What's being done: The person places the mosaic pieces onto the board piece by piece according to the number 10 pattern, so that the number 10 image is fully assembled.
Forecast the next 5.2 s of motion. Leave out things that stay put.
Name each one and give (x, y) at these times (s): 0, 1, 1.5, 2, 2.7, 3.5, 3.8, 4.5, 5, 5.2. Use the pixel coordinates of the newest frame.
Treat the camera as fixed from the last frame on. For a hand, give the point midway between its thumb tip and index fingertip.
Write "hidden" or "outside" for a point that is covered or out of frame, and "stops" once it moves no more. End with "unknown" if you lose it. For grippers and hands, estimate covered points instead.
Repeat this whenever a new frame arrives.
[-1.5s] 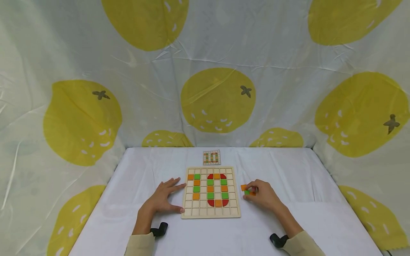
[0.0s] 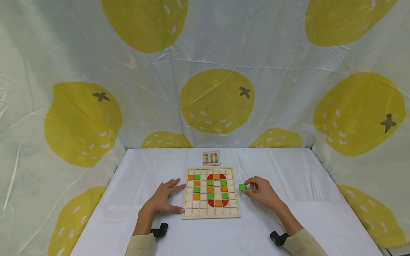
green square mosaic tile: (242, 187) (215, 195) (199, 202) (196, 205) stops
right hand: (240, 190) (210, 197) (196, 204) (193, 207) (192, 205) (202, 201) (216, 198) (242, 195) (249, 196) (250, 196)

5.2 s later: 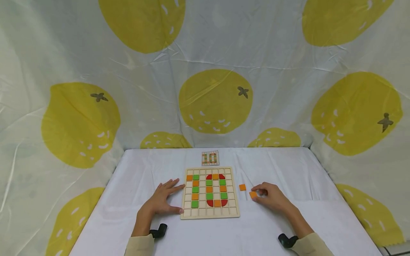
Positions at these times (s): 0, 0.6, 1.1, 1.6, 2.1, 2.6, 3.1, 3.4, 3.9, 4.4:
orange square mosaic tile: (253, 194) (254, 193) (249, 189) (229, 189) (206, 193) (190, 201) (187, 202) stops
right hand: (249, 196) (252, 196) (246, 191) (225, 191) (201, 195) (186, 203) (183, 204) (182, 205) (182, 204) (199, 194)

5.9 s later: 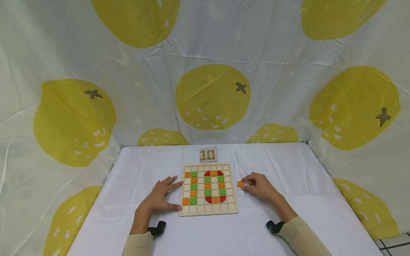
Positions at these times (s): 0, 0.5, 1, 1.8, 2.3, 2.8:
orange square mosaic tile: (240, 184) (240, 184) (228, 187) (206, 197) (201, 200) hidden
right hand: (238, 186) (237, 186) (224, 189) (202, 199) (198, 203) unknown

